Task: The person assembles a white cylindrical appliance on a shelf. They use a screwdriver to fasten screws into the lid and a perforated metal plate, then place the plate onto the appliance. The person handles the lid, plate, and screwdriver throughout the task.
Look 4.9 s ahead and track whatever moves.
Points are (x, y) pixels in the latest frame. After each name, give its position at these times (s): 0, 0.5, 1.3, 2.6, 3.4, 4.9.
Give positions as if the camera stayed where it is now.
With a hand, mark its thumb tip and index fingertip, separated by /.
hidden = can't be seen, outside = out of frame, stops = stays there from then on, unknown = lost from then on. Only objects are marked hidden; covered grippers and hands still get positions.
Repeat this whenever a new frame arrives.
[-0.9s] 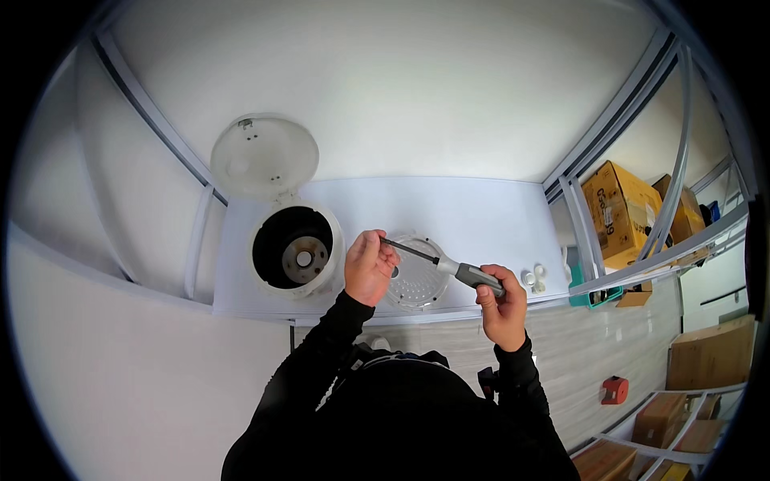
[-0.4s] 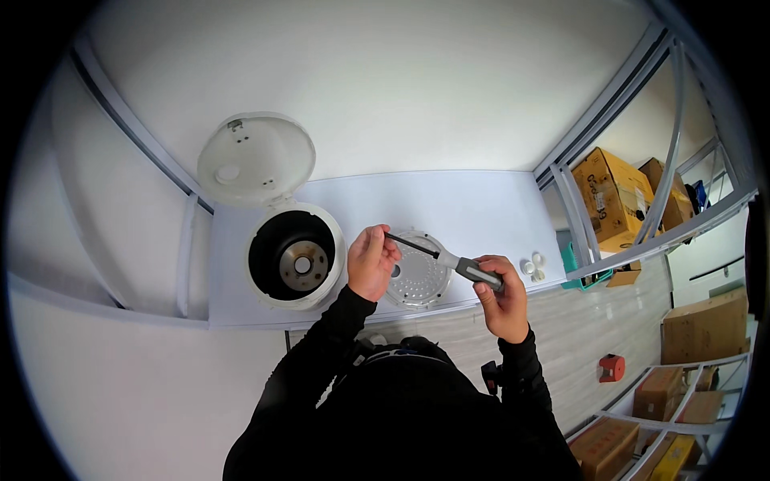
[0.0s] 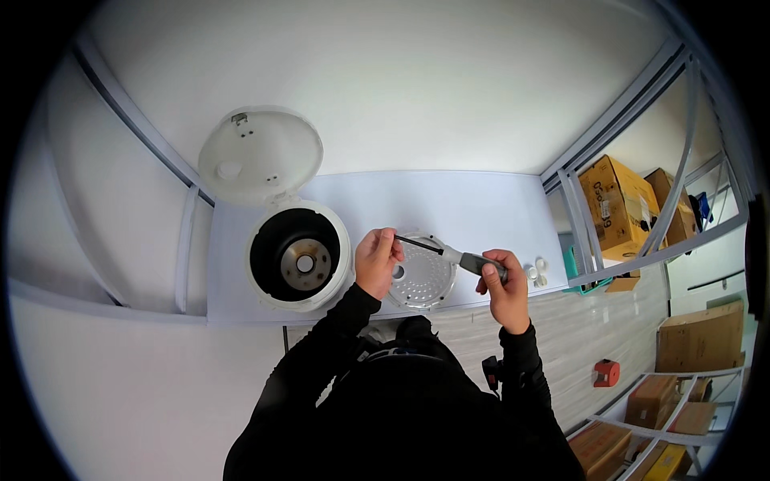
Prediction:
gray-handled screwdriver: (454, 256) (442, 233) (414, 223) (413, 217) (404, 220) (402, 219)
left hand: (387, 231)/(395, 234) (402, 262)/(389, 242) stops
right hand: (485, 264)/(485, 255) (454, 236)/(458, 218) (425, 224)/(422, 207) (411, 214)/(427, 204) (395, 213)/(401, 191) (397, 220)/(407, 203)

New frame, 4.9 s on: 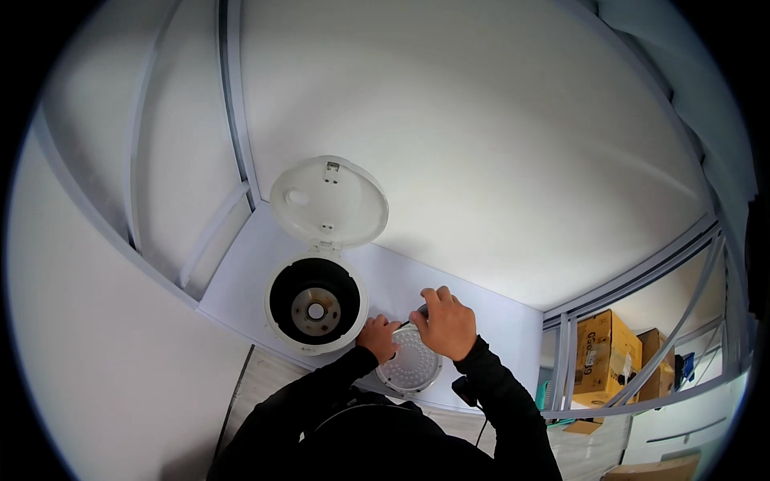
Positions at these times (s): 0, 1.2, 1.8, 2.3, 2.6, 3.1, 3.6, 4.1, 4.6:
gray-handled screwdriver: (420, 314) (440, 314) (446, 333) (457, 357) (462, 384) (486, 456) outside outside outside
left hand: (398, 348)/(400, 326) (395, 345)/(389, 322) (382, 358)/(381, 349) (388, 353)/(387, 350) (402, 345)/(404, 344) (435, 401)/(436, 406) (456, 462)/(456, 462) (457, 478)/(459, 477) (451, 468)/(450, 468)
right hand: (415, 313)/(431, 302) (446, 312)/(457, 306) (459, 338)/(470, 333) (473, 369)/(485, 365) (479, 398)/(490, 392) (496, 468)/(508, 462) outside outside outside

